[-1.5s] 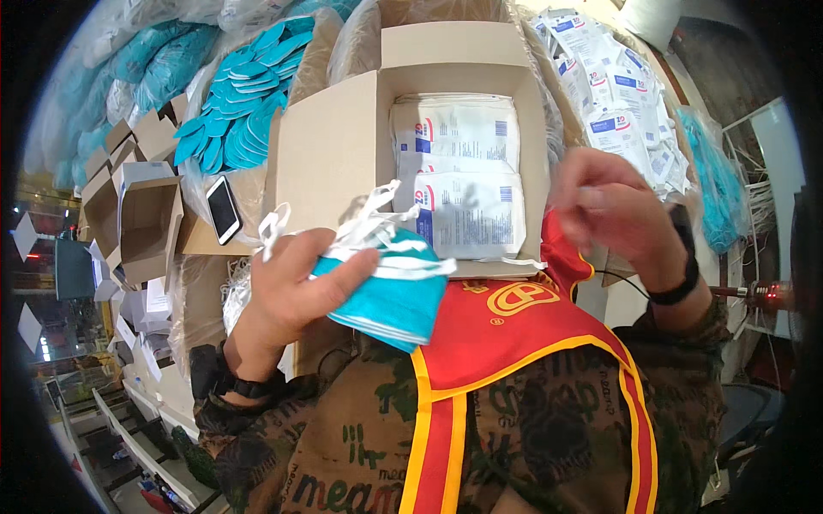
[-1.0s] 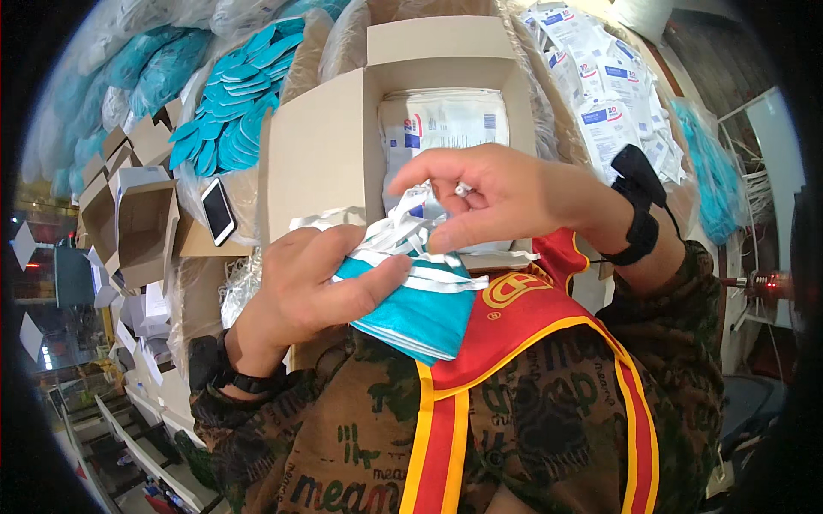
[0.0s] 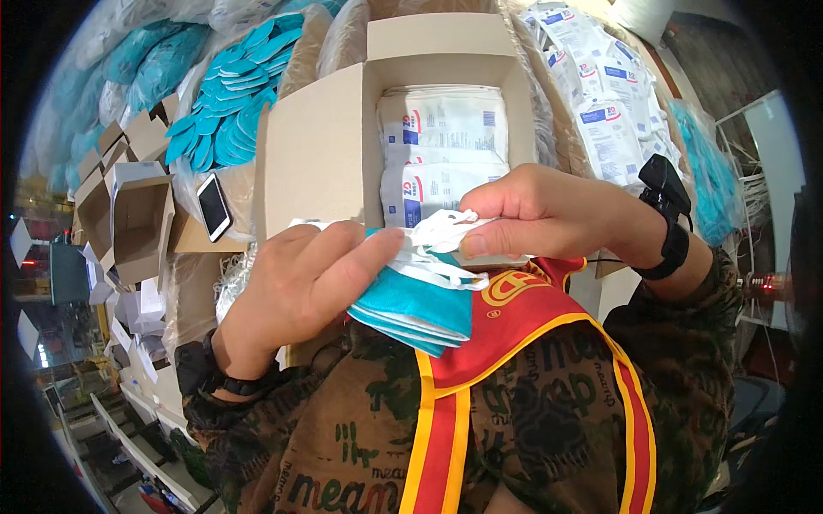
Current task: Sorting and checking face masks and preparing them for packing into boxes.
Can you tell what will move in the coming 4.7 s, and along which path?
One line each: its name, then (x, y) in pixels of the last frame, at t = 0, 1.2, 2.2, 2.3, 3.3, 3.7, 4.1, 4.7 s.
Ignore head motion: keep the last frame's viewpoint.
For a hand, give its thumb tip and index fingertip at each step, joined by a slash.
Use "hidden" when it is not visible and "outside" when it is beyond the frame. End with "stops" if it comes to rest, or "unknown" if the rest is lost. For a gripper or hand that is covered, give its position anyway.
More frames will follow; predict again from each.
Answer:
stack of teal face masks: (411, 302) (320, 246) (406, 303) (402, 300) (416, 288) (362, 282) (317, 255) (190, 265)
left hand: (360, 277)/(390, 238) (306, 250)/(281, 217) (363, 287)/(378, 266) (363, 285)/(378, 264) (367, 276)/(391, 249) (321, 277)/(331, 252) (290, 263)/(282, 245) (177, 229)/(187, 179)
right hand: (473, 250)/(479, 253) (620, 181)/(607, 224) (405, 221)/(391, 225) (406, 212)/(396, 218) (460, 246)/(472, 242) (598, 285)/(607, 274) (663, 183)/(656, 203) (462, 155)/(451, 193)

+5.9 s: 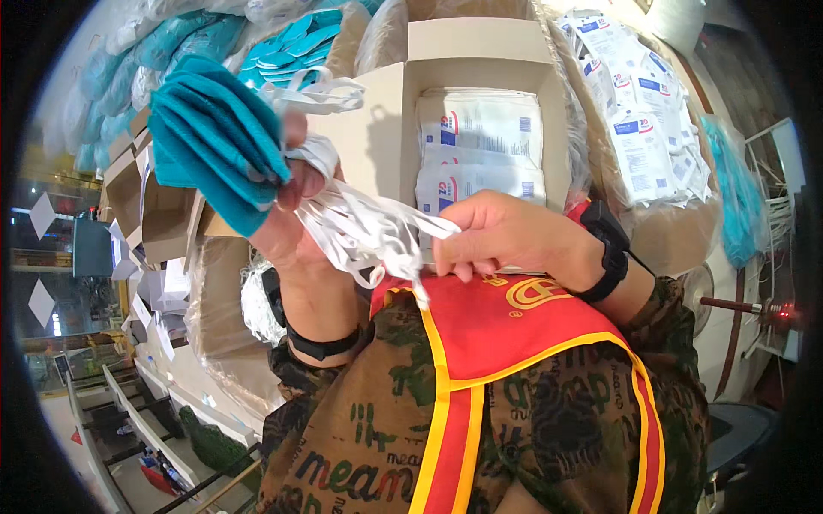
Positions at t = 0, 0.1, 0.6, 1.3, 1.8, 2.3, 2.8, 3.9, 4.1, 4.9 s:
stack of teal face masks: (219, 139) (221, 138) (242, 121) (236, 121) (237, 126) (243, 115) (209, 128) (459, 313) (456, 312) (404, 340)
left hand: (221, 155)/(257, 119) (230, 140)/(257, 119) (237, 141)/(269, 118) (238, 144)/(267, 125) (231, 135)/(271, 117) (247, 132)/(283, 97) (222, 130)/(262, 102) (422, 277)/(440, 204) (391, 296)/(430, 246) (358, 332)/(367, 300)
right hand: (435, 248)/(439, 272) (437, 238)/(433, 261) (430, 218)/(413, 215) (436, 216)/(443, 236) (448, 243)/(461, 232) (435, 230)/(425, 239) (443, 213)/(437, 233) (499, 231)/(512, 256) (535, 276)/(547, 278) (638, 370)/(644, 359)

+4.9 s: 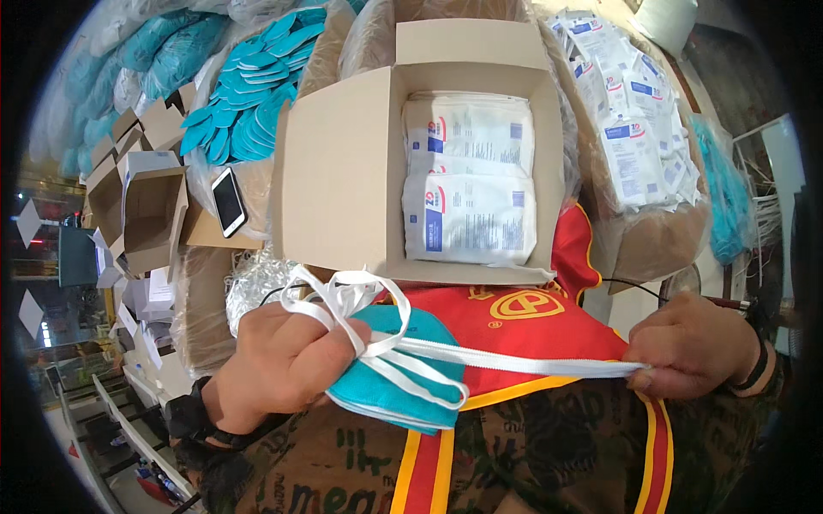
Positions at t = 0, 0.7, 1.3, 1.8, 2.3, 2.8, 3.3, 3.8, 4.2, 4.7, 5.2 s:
stack of teal face masks: (399, 370) (285, 250) (200, 239) (223, 239) (436, 320) (256, 225) (155, 286) (184, 199) (189, 172) (192, 177) (185, 169)
left hand: (350, 359)/(358, 328) (252, 257)/(242, 225) (274, 318)/(277, 259) (293, 307)/(301, 246) (394, 297)/(402, 246) (257, 228)/(237, 191) (187, 261)/(189, 207) (219, 204)/(234, 174) (203, 178)/(232, 168) (186, 193)/(199, 155) (191, 175)/(216, 167)
right hand: (632, 390)/(638, 377) (705, 203)/(700, 228) (465, 205)/(455, 233) (385, 241)/(383, 250) (460, 276)/(457, 284) (640, 235)/(636, 251) (475, 207)/(470, 247) (368, 217)/(373, 281) (391, 256)/(389, 297) (410, 258)/(405, 277) (418, 322)/(415, 317)

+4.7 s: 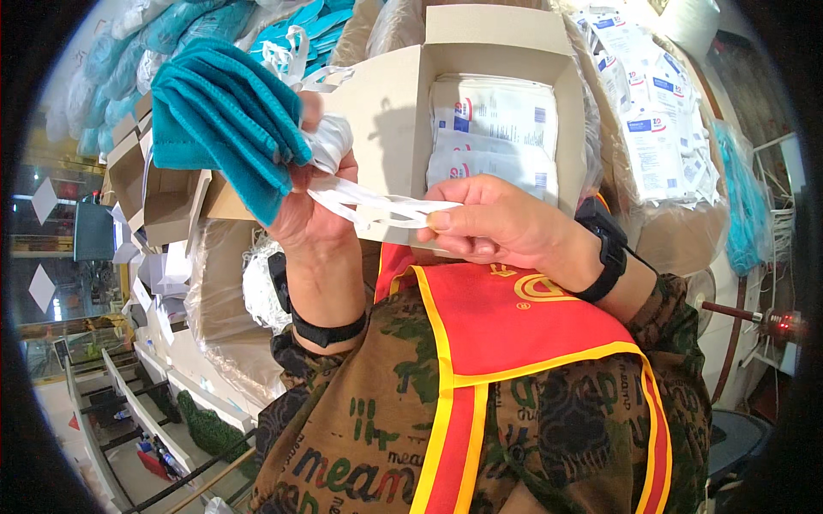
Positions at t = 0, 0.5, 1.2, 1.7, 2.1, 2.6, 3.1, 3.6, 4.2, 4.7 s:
stack of teal face masks: (229, 122) (222, 116) (237, 112) (217, 155) (421, 338) (434, 337) (416, 321) (388, 248) (400, 239) (422, 259)
left hand: (221, 137)/(237, 102) (227, 122)/(253, 116) (223, 124)/(246, 88) (228, 145)/(241, 135) (404, 300)/(412, 255) (412, 294)/(421, 236) (384, 286)/(403, 244) (342, 250)/(356, 207) (368, 227)/(371, 195) (395, 246)/(390, 205)
right hand: (435, 218)/(429, 239) (440, 279)/(436, 278) (441, 242)/(436, 267) (481, 238)/(498, 276) (499, 235)/(509, 275) (478, 246)/(474, 285) (500, 247)/(516, 286) (582, 288)/(598, 299) (614, 230)/(614, 264) (510, 227)/(502, 226)

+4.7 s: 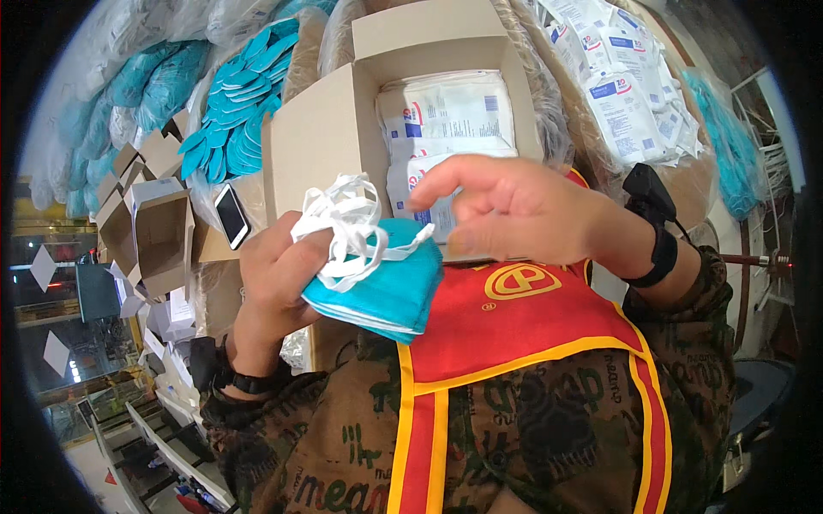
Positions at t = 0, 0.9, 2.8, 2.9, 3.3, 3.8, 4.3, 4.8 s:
stack of teal face masks: (379, 280) (240, 139) (500, 131) (511, 134) (536, 117) (511, 175) (433, 136) (440, 235)
left hand: (353, 271)/(337, 236) (215, 164)/(208, 130) (413, 182)/(411, 140) (404, 179)/(405, 140) (317, 166)/(303, 133) (430, 195)/(470, 162) (382, 185)/(381, 150) (457, 262)/(453, 226)
right hand: (449, 240)/(446, 237) (663, 295)/(656, 303) (547, 138)/(531, 101) (553, 126)/(537, 92) (548, 67)/(522, 50) (493, 91)/(451, 88) (466, 235)/(446, 193) (457, 317)/(443, 297)

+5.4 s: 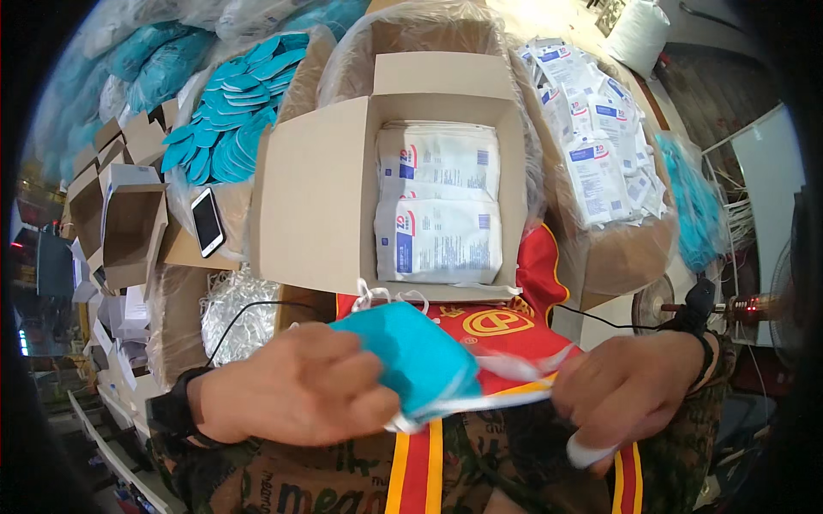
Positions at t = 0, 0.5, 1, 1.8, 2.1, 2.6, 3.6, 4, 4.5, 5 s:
stack of teal face masks: (409, 360) (383, 200) (442, 291) (371, 195) (399, 176) (449, 258) (377, 160) (387, 163) (463, 238) (329, 201)
bunch of white elastic straps: (585, 447) (462, 223) (467, 333) (493, 217) (409, 306) (470, 363) (496, 203) (414, 301) (443, 348) (547, 272)
left hand: (343, 386)/(334, 384) (344, 254)/(380, 223) (408, 300)/(415, 267) (327, 246)/(334, 238) (357, 225)/(371, 204) (410, 324)/(435, 288) (339, 201)/(347, 202) (356, 200)/(368, 193) (415, 300)/(429, 268) (289, 250)/(276, 231)
right hand: (598, 456)/(575, 459) (447, 249)/(425, 227) (462, 360)/(486, 329) (501, 206)/(467, 203) (413, 335)/(401, 312) (465, 413)/(463, 397) (492, 201)/(462, 185) (414, 309)/(402, 301) (450, 382)/(461, 355) (535, 278)/(534, 282)

